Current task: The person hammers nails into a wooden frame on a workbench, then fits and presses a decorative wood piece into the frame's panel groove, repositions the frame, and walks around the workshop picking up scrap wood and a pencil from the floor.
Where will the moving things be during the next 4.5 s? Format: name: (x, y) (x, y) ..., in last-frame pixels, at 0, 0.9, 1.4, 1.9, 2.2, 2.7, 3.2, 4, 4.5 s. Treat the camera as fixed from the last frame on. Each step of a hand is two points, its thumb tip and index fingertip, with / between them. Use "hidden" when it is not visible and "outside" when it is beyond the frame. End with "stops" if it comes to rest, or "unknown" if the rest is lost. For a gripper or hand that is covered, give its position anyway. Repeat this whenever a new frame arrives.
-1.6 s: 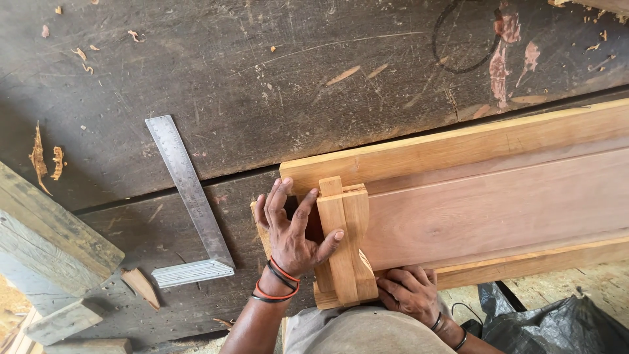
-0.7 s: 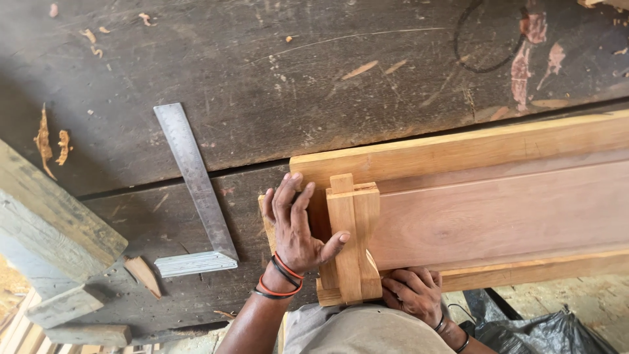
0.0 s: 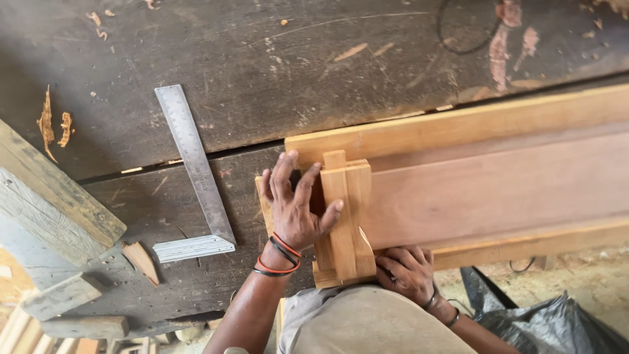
curved decorative wood piece: (347, 220) (327, 209) (328, 207) (326, 210) (329, 209) (331, 210) (348, 193) stops
left hand: (341, 200)/(317, 164) (353, 213)/(302, 180) (351, 209)/(307, 177) (343, 213)/(301, 181) (340, 223)/(305, 192) (322, 244)/(299, 215) (235, 240)/(214, 222) (221, 223)/(198, 210) (224, 213)/(191, 197)
right hand: (377, 263)/(379, 257) (368, 271)/(369, 259) (368, 269)/(369, 257) (368, 270)/(370, 259) (369, 271)/(371, 261) (368, 268)/(370, 257) (380, 267)/(386, 257) (388, 280)/(393, 263) (415, 278)/(429, 264)

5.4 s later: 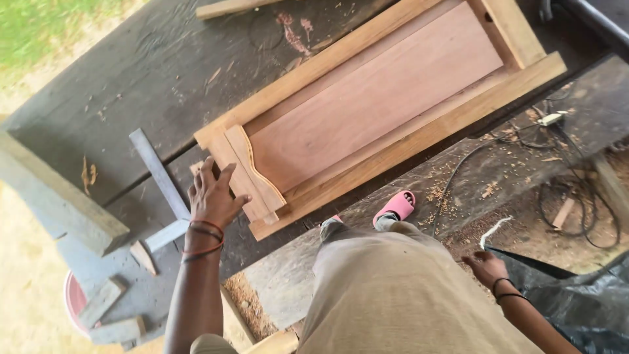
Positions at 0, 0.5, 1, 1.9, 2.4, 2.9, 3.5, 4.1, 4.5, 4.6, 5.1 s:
left hand: (251, 200)/(232, 166) (252, 198)/(232, 165) (256, 194)/(235, 159) (275, 150)/(258, 103) (413, 225)/(418, 199) (391, 201)/(381, 195) (560, 124)/(539, 118) outside/(623, 125) outside outside outside
right hand: (462, 255)/(476, 252) (501, 239)/(511, 234) (492, 251)/(504, 250) (439, 265)/(441, 270) (483, 259)/(485, 259) (512, 258)/(512, 260) outside outside outside outside outside

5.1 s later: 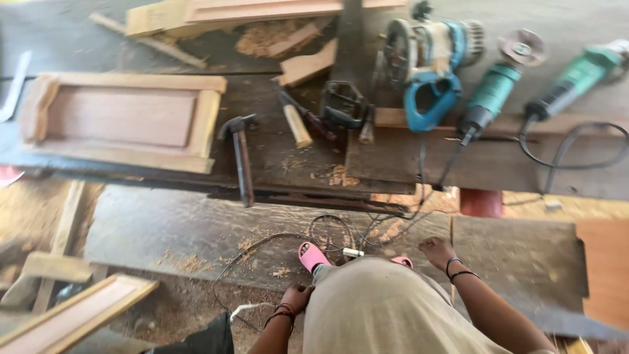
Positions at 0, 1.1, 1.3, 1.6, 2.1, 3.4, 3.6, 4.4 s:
left hand: (316, 281)/(310, 285) (300, 256)/(292, 255) (293, 264)/(287, 267) (282, 242)/(278, 242) (276, 209)/(274, 205) (310, 251)/(309, 243) (326, 245)/(324, 246) (257, 276)/(257, 277)
right hand: (417, 245)/(421, 244) (402, 244)/(404, 241) (394, 247)/(401, 245) (391, 258)/(399, 260) (362, 292)/(362, 296) outside outside (398, 333)/(403, 335)

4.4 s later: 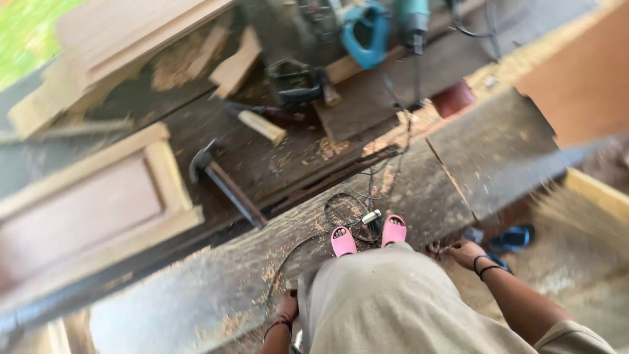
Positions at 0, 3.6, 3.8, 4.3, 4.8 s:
left hand: (302, 288)/(302, 290) (242, 258)/(245, 247) (255, 241)/(257, 231) (317, 218)/(316, 209) (350, 203)/(353, 198)
right hand: (444, 248)/(449, 249) (337, 267)/(340, 267) (338, 276)/(341, 280) (360, 268)/(361, 266) (421, 290)/(433, 293)

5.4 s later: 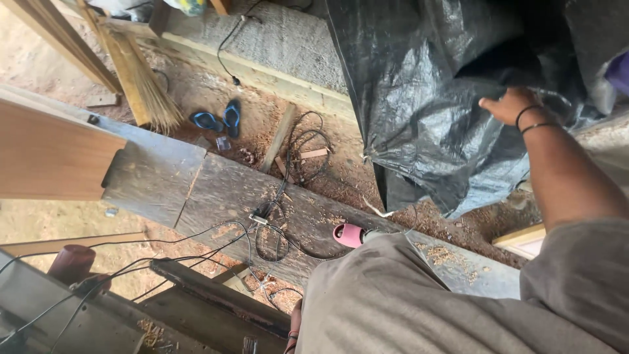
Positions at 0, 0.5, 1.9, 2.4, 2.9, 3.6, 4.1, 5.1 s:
black plastic tarp: (462, 103) (447, 99) (458, 186) stops
left hand: (305, 294)/(312, 289) (327, 330)/(328, 320) outside outside outside outside outside unknown
right hand: (478, 101)/(505, 89) (456, 136)/(479, 123) (380, 290)/(382, 274) (394, 272)/(400, 264) (401, 216)/(409, 211) (358, 210)/(365, 204) (341, 190)/(347, 186) (310, 209)/(312, 198)

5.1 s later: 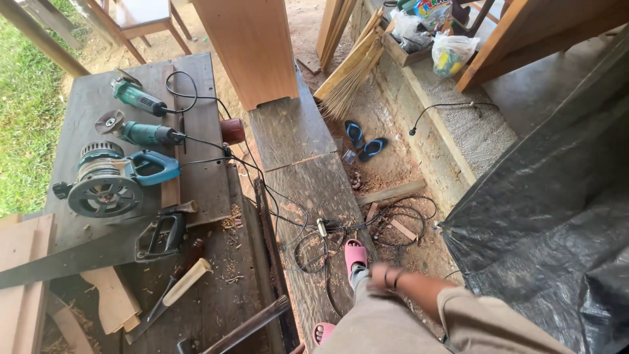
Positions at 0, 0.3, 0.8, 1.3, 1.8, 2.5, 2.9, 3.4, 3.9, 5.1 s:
right hand: (366, 287)/(371, 281) (372, 300)/(374, 294) outside/(352, 348) outside outside outside outside outside outside outside

